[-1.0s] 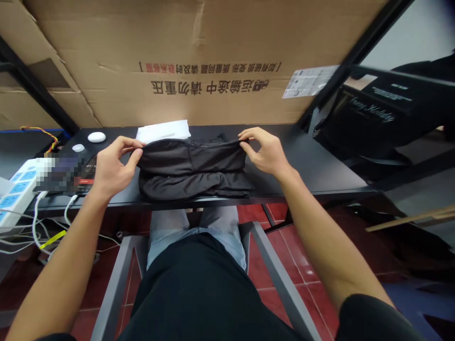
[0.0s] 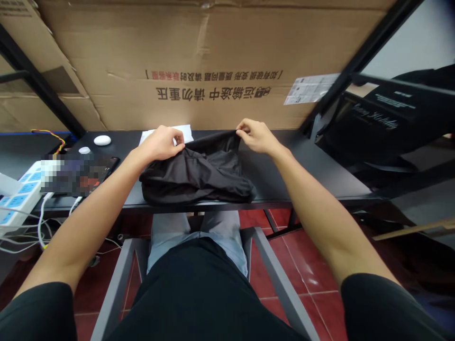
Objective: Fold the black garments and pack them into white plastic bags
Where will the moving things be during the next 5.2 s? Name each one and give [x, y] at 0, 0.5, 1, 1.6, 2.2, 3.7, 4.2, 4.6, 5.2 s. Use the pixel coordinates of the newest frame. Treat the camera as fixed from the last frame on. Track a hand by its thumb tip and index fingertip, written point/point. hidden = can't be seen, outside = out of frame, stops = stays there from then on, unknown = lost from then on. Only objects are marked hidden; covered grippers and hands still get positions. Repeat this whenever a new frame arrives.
black garment: [203, 161] [204, 172] [197, 171] stops
left hand: [181, 146]/[182, 148] [186, 179]/[192, 171] [182, 181]/[182, 164] [178, 184]/[177, 166] stops
right hand: [234, 131]/[234, 132] [209, 155]/[200, 152] [211, 175]/[206, 157] [224, 187]/[220, 166] [224, 182]/[221, 166] stops

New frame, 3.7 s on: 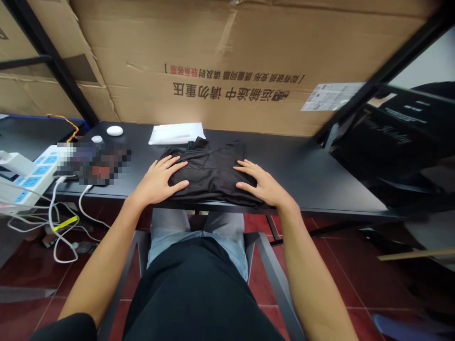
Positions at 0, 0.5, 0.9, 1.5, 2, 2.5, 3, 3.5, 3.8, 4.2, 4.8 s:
right hand: [235, 184]/[231, 168] [235, 184]/[231, 169] [235, 183]/[231, 169] [235, 183]/[231, 168] [235, 183]/[231, 168] [236, 183]/[231, 168] [235, 183]/[231, 168] [237, 180]/[233, 168] [245, 149]/[244, 141] [243, 145]/[242, 143] [251, 173]/[247, 171]

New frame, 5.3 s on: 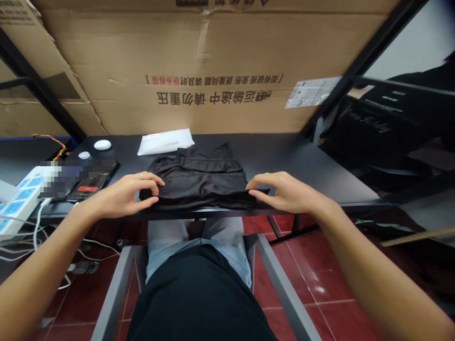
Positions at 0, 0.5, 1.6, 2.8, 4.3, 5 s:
black garment: [203, 180] [198, 169] [212, 168] [205, 168] [215, 162] [229, 156]
left hand: [157, 199]/[155, 200] [158, 158]/[156, 153] [206, 153]/[214, 153] [202, 164]/[209, 157] [214, 147]/[209, 151] [160, 140]/[162, 141]
right hand: [249, 191]/[248, 194] [234, 160]/[238, 157] [228, 154]/[220, 149] [204, 183]/[198, 183] [228, 169]/[209, 151] [235, 163]/[234, 158]

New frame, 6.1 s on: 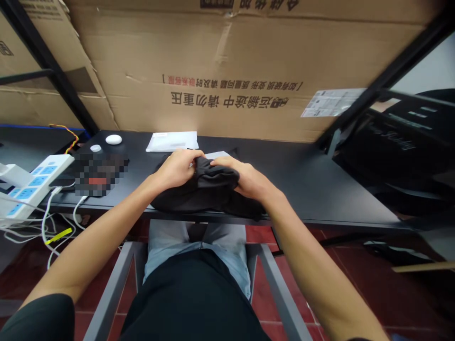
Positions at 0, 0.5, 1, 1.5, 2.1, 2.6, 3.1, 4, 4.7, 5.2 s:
white plastic bag: [212, 157] [215, 158] [220, 159] [212, 167] [207, 168] [212, 166] [212, 170] [210, 171] [207, 168] [223, 147]
right hand: [226, 179]/[206, 165] [237, 177]/[213, 164] [225, 168]/[219, 164] [230, 181]/[227, 177] [210, 185]/[211, 179] [195, 178]/[199, 182] [219, 193]/[208, 184] [215, 189]/[212, 187] [243, 176]/[238, 177] [239, 157]/[229, 143]

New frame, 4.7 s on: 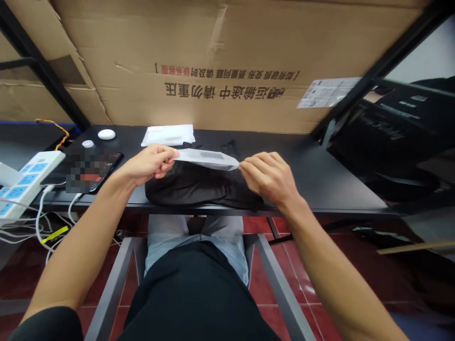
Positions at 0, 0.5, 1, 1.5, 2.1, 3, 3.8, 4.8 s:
black garment: [203, 183] [203, 183] [203, 183] [210, 172] [218, 174] [214, 177] [206, 165] [183, 160]
white plastic bag: [206, 159] [222, 137] [261, 135] stops
left hand: [186, 156]/[170, 164] [216, 137]/[209, 158] [193, 172]/[196, 165] [188, 145]/[184, 142] [186, 157]/[189, 155] [165, 196]/[164, 196] [167, 155]/[162, 151] [165, 142]/[170, 134]
right hand: [242, 168]/[236, 169] [238, 149]/[227, 135] [258, 147]/[253, 140] [232, 141]/[229, 138] [247, 158]/[247, 156] [257, 202]/[255, 204] [237, 157]/[244, 155] [198, 175]/[182, 169]

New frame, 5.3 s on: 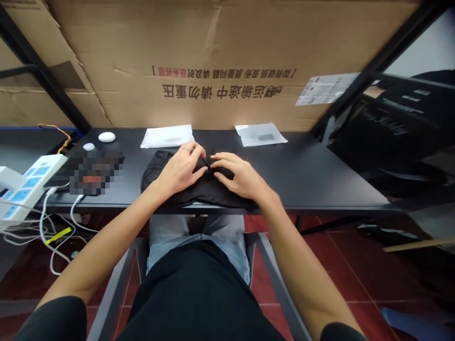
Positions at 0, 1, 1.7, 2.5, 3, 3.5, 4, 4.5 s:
black garment: [206, 164] [209, 159] [217, 166] [221, 155] [244, 144] [236, 152] [213, 174] [210, 165]
white plastic bag: [168, 136] [168, 136] [168, 136] [172, 136] [191, 141] [203, 170] [202, 159] [212, 152]
left hand: [205, 167]/[206, 157] [201, 157]/[201, 154] [214, 163]/[200, 170] [171, 144]/[174, 141] [179, 146]/[180, 146] [195, 173]/[201, 170] [193, 165]/[200, 168] [195, 161]/[206, 158]
right hand: [218, 172]/[209, 169] [217, 175]/[210, 173] [232, 175]/[221, 167] [233, 164]/[216, 142] [239, 149]/[245, 135] [234, 153]/[239, 137] [228, 180]/[202, 164] [220, 161]/[210, 155]

